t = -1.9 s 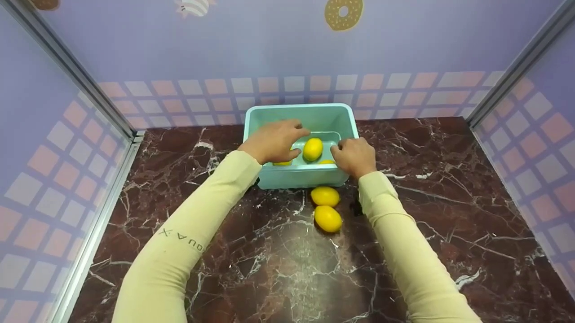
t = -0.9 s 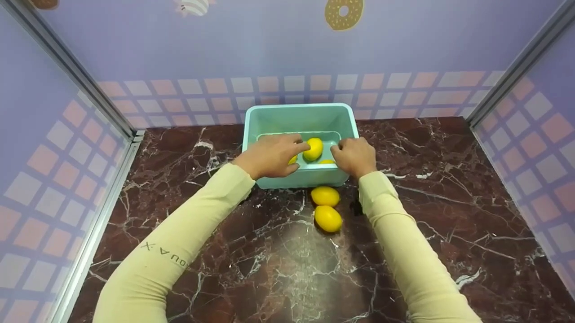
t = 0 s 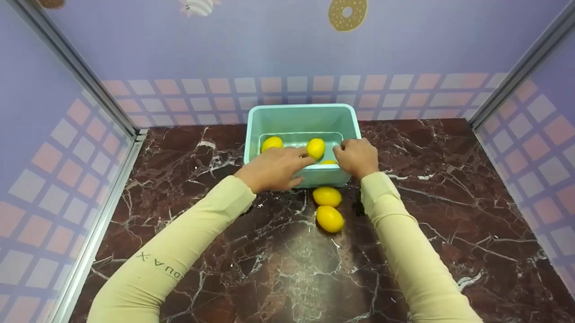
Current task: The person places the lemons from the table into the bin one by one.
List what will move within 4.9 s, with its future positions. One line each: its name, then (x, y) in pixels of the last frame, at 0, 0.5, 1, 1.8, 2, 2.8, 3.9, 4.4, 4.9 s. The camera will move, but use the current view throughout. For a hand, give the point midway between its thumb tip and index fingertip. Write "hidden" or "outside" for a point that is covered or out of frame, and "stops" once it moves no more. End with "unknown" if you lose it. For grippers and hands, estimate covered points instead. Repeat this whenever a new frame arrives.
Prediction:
left hand: (304, 169) (305, 175) (309, 183) (315, 190) (316, 191) (322, 197) (326, 201) stops

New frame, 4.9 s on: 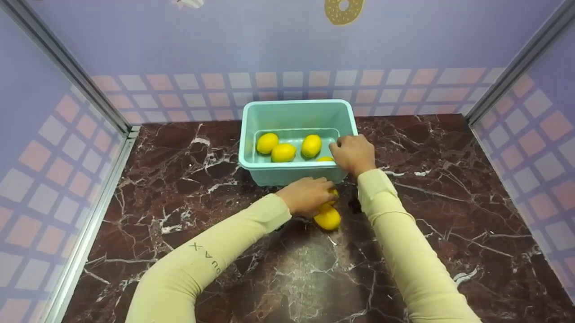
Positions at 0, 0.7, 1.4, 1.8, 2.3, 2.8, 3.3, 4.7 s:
yellow lemon: (326, 195) (327, 195) (327, 195) (324, 196) (318, 202) (312, 209) (312, 208) (311, 203)
left hand: (324, 201) (325, 200) (324, 201) (323, 204) (315, 206) (312, 210) (312, 211) (311, 201)

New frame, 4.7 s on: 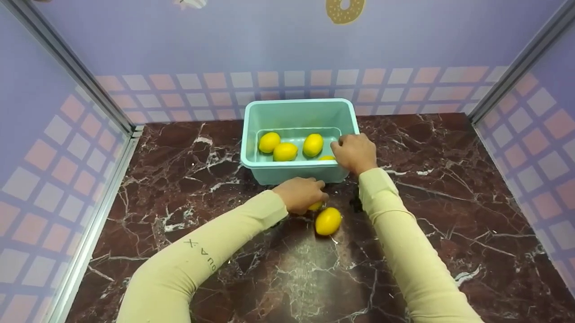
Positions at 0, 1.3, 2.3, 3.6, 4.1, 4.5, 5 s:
yellow lemon: (313, 202) (310, 195) (316, 189) (318, 168) (316, 153) (312, 150) (312, 147)
left hand: (313, 200) (310, 193) (315, 188) (318, 165) (318, 151) (313, 147) (308, 145)

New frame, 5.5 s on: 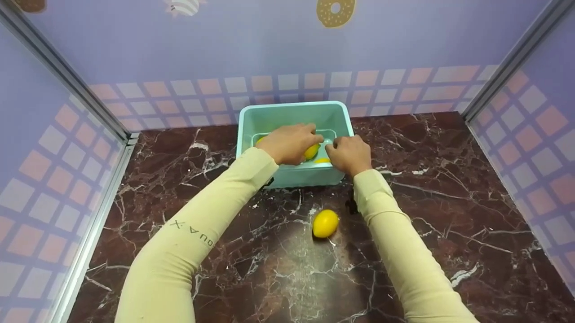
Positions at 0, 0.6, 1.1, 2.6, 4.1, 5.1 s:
left hand: (307, 147) (309, 145) (309, 150) (313, 177) (321, 204) (322, 221)

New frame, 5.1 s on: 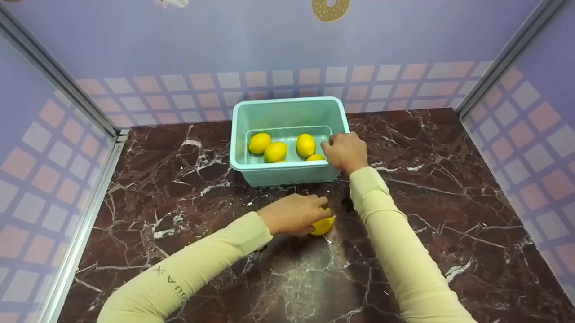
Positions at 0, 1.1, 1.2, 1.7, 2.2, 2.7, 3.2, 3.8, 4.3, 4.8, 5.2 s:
yellow lemon: (322, 223) (322, 222) (322, 222) (322, 220) (322, 220) (321, 219) (317, 216) (315, 211) (315, 202) (315, 195) (314, 188)
left hand: (318, 218) (326, 223) (327, 222) (326, 222) (325, 221) (324, 221) (322, 217) (317, 214) (319, 205) (317, 197) (316, 191)

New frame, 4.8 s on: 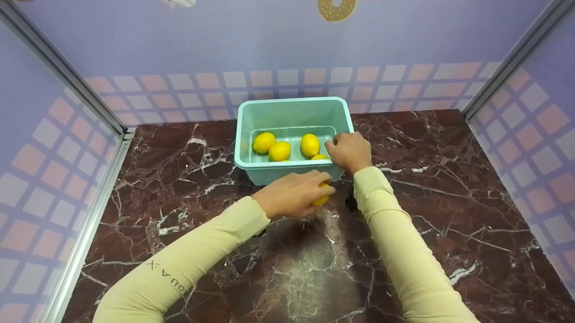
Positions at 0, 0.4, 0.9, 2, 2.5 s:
yellow lemon: (318, 195) (317, 188) (315, 182) (308, 160) (305, 149)
left hand: (321, 196) (320, 190) (316, 184) (311, 162) (309, 150)

